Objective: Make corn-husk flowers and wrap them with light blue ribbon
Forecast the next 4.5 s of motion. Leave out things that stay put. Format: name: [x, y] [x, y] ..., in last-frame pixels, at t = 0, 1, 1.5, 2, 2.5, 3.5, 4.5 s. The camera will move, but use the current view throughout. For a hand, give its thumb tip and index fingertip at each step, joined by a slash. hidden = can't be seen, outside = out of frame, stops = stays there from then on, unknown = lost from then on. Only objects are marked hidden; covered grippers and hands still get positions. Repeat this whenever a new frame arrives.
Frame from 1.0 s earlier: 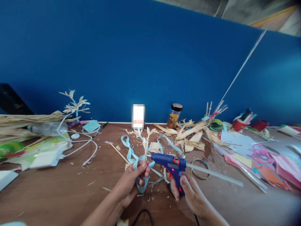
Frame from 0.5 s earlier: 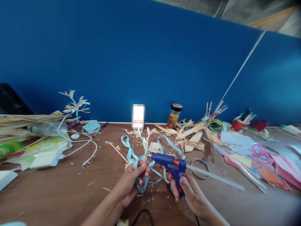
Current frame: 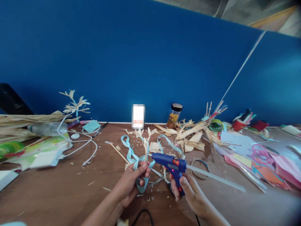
right hand: [180, 176]/[171, 180] [180, 178]/[171, 182] [179, 177]/[171, 182] [181, 176]/[172, 181] [182, 176]/[173, 180] [179, 176]/[174, 183] [179, 178]/[174, 187]

